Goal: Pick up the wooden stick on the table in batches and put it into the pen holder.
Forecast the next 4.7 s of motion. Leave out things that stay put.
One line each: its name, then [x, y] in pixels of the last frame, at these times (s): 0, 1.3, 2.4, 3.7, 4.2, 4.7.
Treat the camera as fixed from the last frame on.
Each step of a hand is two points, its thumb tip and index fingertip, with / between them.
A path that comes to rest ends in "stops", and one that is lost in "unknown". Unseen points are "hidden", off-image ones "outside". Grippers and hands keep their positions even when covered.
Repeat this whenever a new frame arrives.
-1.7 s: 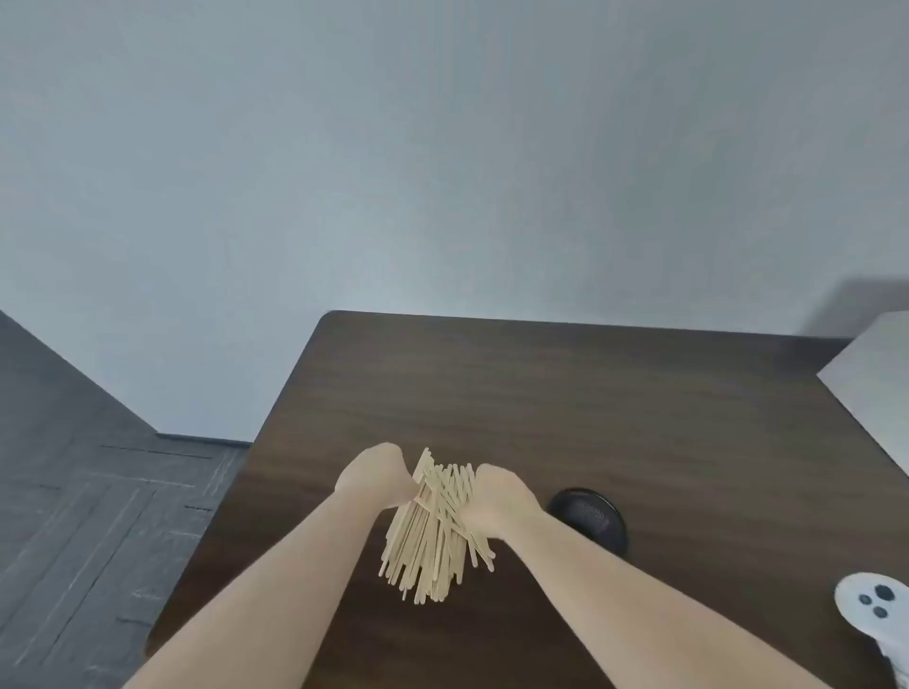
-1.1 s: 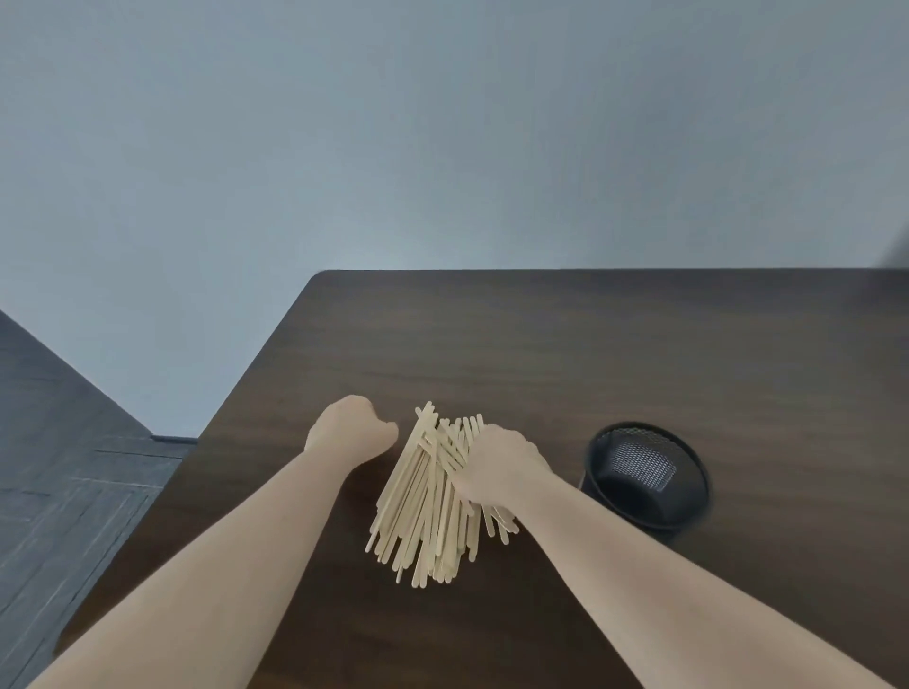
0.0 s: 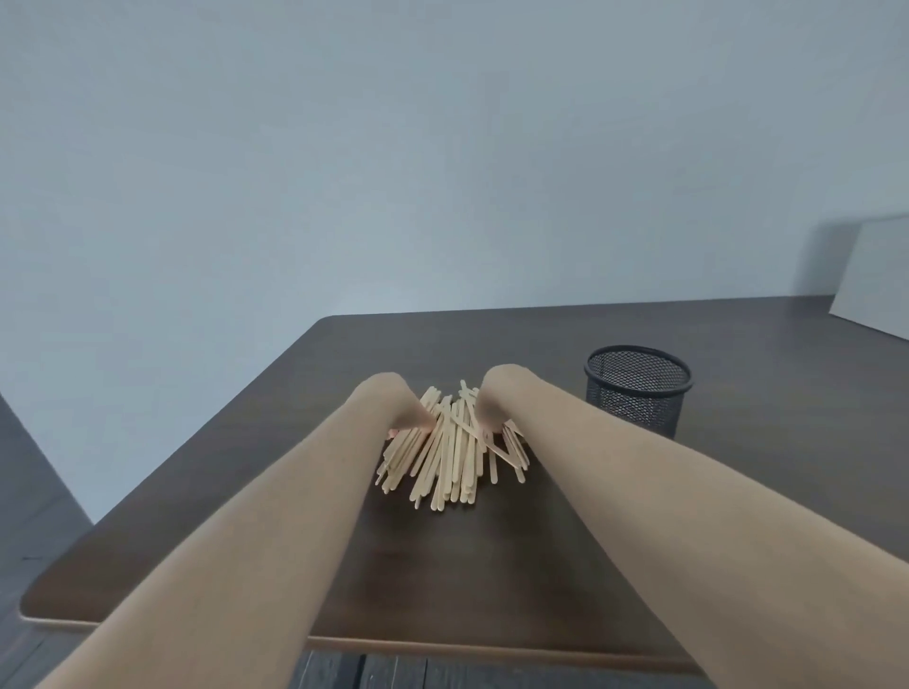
bunch of wooden sticks: [405, 443] [385, 364] [601, 268] hidden hidden hidden
bunch of wooden sticks: [497, 430] [487, 342] [660, 265] hidden hidden hidden
left hand: [424, 420]/[401, 425] [391, 351]/[384, 373] [623, 235]/[612, 277] [434, 368]/[426, 366] [438, 435]/[415, 435] [426, 429]/[404, 431]
right hand: [500, 414]/[488, 396] [479, 351]/[492, 361] [632, 242]/[649, 280] [524, 301]/[549, 315] [484, 429]/[498, 423] [483, 419]/[481, 420]

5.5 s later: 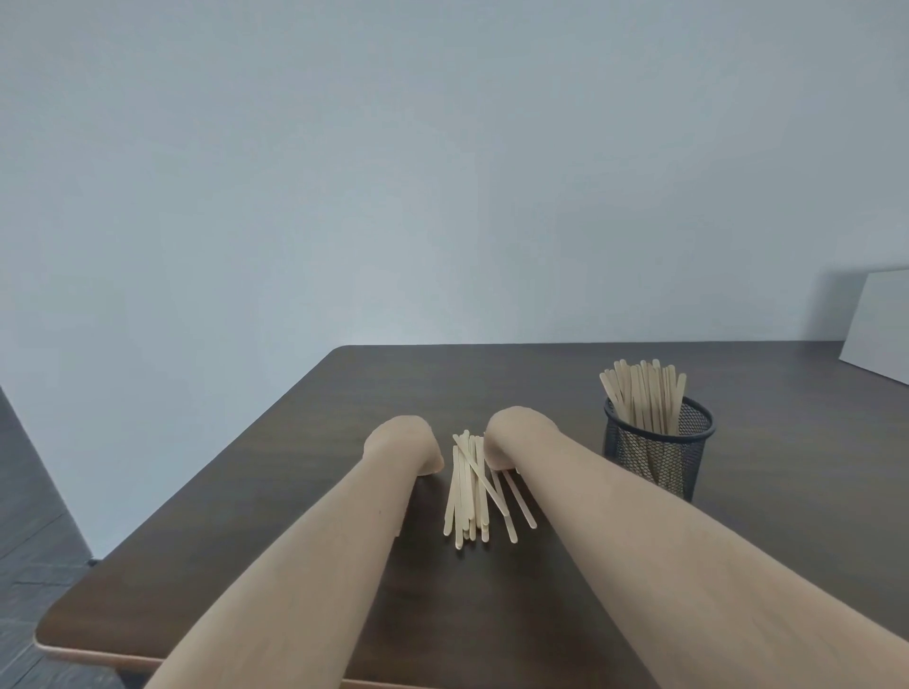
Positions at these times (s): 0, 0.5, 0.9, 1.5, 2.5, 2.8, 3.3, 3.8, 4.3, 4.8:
bunch of wooden sticks: hidden [425, 426] [445, 331] [635, 259] hidden hidden hidden hidden hidden hidden
bunch of wooden sticks: hidden [507, 411] [517, 323] [695, 265] hidden hidden hidden hidden hidden hidden
bunch of wooden sticks: hidden hidden hidden hidden hidden hidden [460, 502] [453, 496] [437, 493] [442, 427]
bunch of wooden sticks: hidden hidden hidden hidden hidden hidden [497, 498] [507, 496] [526, 490] [480, 436]
left hand: [417, 453]/[415, 465] [410, 450]/[408, 444] [446, 340]/[452, 371] [648, 264]/[639, 290] [499, 322]/[491, 337] [453, 441]/[433, 438] unknown
right hand: [506, 459]/[499, 463] [524, 442]/[527, 426] [511, 319]/[504, 351] [671, 258]/[674, 304] [618, 265]/[607, 271] [507, 424]/[520, 426] [479, 474]/[481, 461] [488, 467]/[484, 458] [503, 465]/[508, 470] [493, 465]/[496, 448]

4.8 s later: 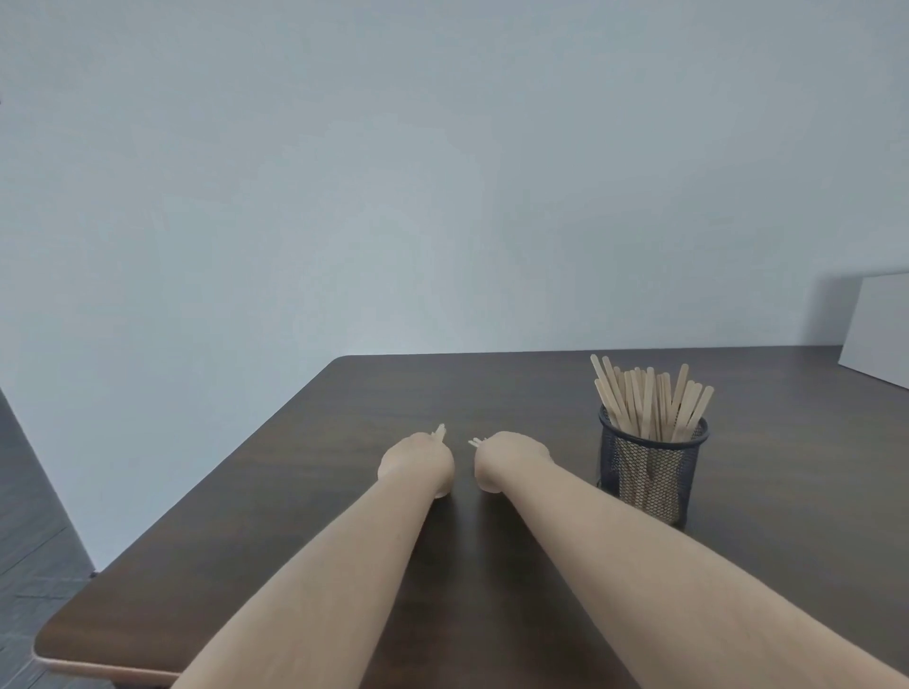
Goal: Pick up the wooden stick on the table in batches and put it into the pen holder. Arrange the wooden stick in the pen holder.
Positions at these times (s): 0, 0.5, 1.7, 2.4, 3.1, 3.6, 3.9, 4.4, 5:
bunch of wooden sticks: [439, 436] [434, 410] [619, 257] [640, 382] hidden hidden hidden hidden hidden
bunch of wooden sticks: [477, 445] [491, 416] [699, 275] [667, 388] hidden hidden hidden hidden hidden
left hand: [417, 472]/[425, 431] [423, 420]/[419, 438] [636, 280]/[618, 286] [637, 294]/[635, 312] [518, 268]/[525, 287] [501, 352]/[506, 364] [487, 359]/[491, 375] [485, 374]/[483, 386] [488, 383]/[486, 395]
right hand: [490, 474]/[494, 456] [493, 423]/[503, 432] [663, 255]/[689, 292] [651, 290]/[654, 316] [638, 322]/[635, 299] [605, 354]/[613, 355] [587, 352]/[604, 349] [621, 368]/[613, 378] [608, 349]/[624, 381]

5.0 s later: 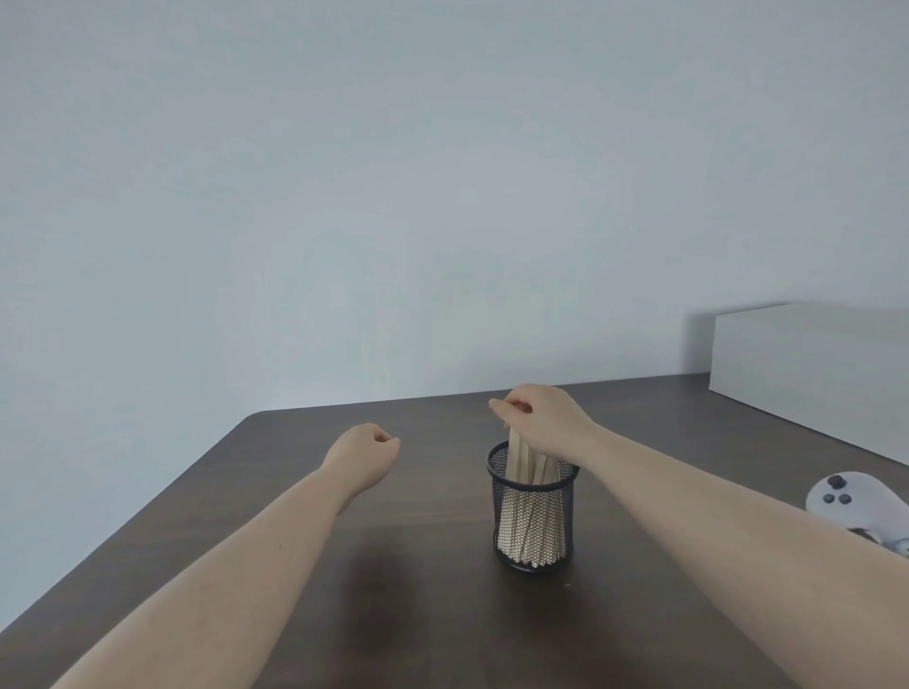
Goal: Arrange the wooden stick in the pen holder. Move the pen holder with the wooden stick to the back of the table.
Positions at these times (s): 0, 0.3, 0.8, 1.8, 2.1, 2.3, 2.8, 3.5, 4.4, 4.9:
black mesh pen holder: [533, 513] [533, 513] [527, 510] [471, 472] [470, 473] [474, 462] [491, 436] [477, 410] [476, 386] [475, 382]
large bundle of wooden sticks: [534, 476] [538, 472] [532, 469] [479, 445] [475, 444] [471, 434] [485, 405] [471, 379] [471, 358] [469, 355]
left hand: [390, 437]/[391, 448] [386, 429]/[387, 440] [386, 438]/[387, 450] [395, 449]/[396, 458] [382, 439]/[385, 448] [396, 434]/[400, 441] [424, 441]/[424, 448] [430, 414]/[431, 421] [435, 405]/[437, 411] [435, 405]/[437, 413]
right hand: [496, 397]/[514, 425] [557, 377]/[540, 387] [557, 545]/[502, 484] [501, 496]/[512, 435] [466, 475]/[470, 429] [457, 461]/[475, 428] [461, 422]/[503, 392] [452, 398]/[479, 378] [452, 374]/[476, 360] [449, 371]/[474, 357]

